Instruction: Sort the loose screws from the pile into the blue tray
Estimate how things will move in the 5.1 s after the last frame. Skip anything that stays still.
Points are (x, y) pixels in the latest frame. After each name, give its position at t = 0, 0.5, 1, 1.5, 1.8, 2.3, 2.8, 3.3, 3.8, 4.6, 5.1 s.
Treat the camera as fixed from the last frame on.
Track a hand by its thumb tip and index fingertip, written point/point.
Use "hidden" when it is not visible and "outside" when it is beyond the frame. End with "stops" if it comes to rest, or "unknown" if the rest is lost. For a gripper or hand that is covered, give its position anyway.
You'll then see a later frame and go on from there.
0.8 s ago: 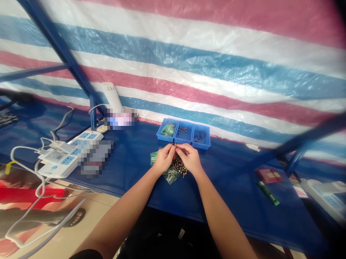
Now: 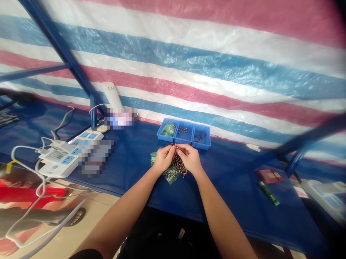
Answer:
right hand: (178, 150)/(176, 146) (177, 150)/(174, 147) (177, 151)/(174, 147) (177, 150)/(175, 147) (177, 150)/(174, 147) (177, 150)/(174, 146) (177, 150)/(175, 146) (177, 150)/(174, 146) (176, 150)/(174, 146) (181, 146)/(180, 144) (184, 153)/(183, 150)

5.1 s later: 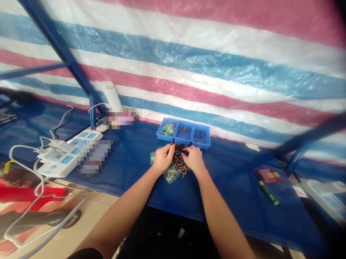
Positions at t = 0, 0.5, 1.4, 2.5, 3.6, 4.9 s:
left hand: (174, 147)/(173, 155) (173, 147)/(173, 155) (176, 148)/(176, 147) stops
right hand: (183, 152)/(182, 150) (183, 153)/(181, 154) (180, 146)/(182, 145) (177, 149)/(176, 144) (179, 147)/(177, 145) (180, 147)/(178, 145)

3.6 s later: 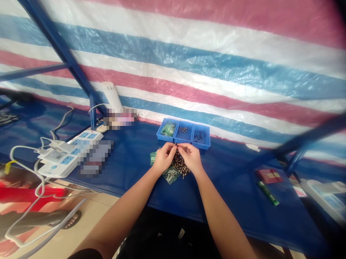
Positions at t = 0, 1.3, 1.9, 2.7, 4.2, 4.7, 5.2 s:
right hand: (179, 148)/(177, 146) (180, 148)/(178, 145) (179, 148)/(178, 145) (179, 148)/(178, 145) (193, 142)/(195, 136) (186, 153)/(184, 151) (185, 155)/(181, 150)

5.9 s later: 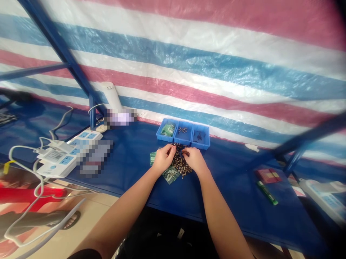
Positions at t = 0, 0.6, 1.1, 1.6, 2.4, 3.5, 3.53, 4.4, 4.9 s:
left hand: (175, 148)/(175, 151) (175, 148)/(175, 152) (180, 153)/(180, 146) (174, 148)/(176, 152) stops
right hand: (185, 154)/(181, 152) (187, 153)/(180, 149) (181, 147)/(184, 143) (178, 149)/(175, 144) (177, 150)/(175, 146) stops

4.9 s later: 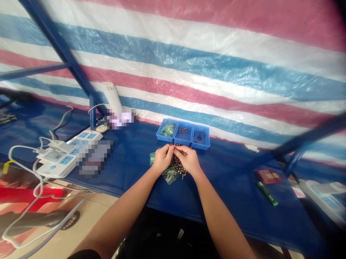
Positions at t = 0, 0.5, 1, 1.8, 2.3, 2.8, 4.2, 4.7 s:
small dark screw: hidden hidden hidden hidden (183, 147) (179, 146) (176, 147) (175, 147)
left hand: (173, 148)/(173, 155) (172, 147)/(172, 156) (173, 147)/(171, 157) (172, 147)/(170, 157) (174, 148)/(173, 154) (177, 152)/(179, 145) (175, 149)/(175, 150) (174, 148)/(175, 149)
right hand: (175, 151)/(173, 147) (174, 152)/(172, 147) (175, 152)/(173, 148) (190, 152)/(189, 150) (184, 150)/(185, 146) (179, 149)/(181, 144) (177, 149)/(175, 147) (177, 150)/(175, 146)

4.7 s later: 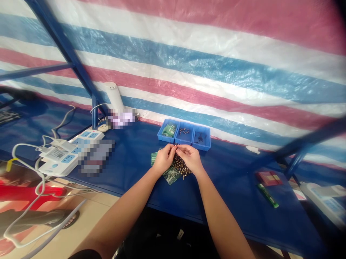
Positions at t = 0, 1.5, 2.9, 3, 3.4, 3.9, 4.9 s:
left hand: (175, 148)/(176, 149) (176, 150)/(177, 148) (175, 149)/(176, 153) (175, 149)/(176, 153) (175, 148)/(174, 157) (174, 147)/(177, 146) (176, 149)/(178, 150)
right hand: (178, 150)/(177, 146) (179, 149)/(178, 146) (178, 150)/(176, 147) (178, 151)/(175, 147) (180, 149)/(178, 147) (185, 152)/(183, 150) (184, 155)/(180, 152)

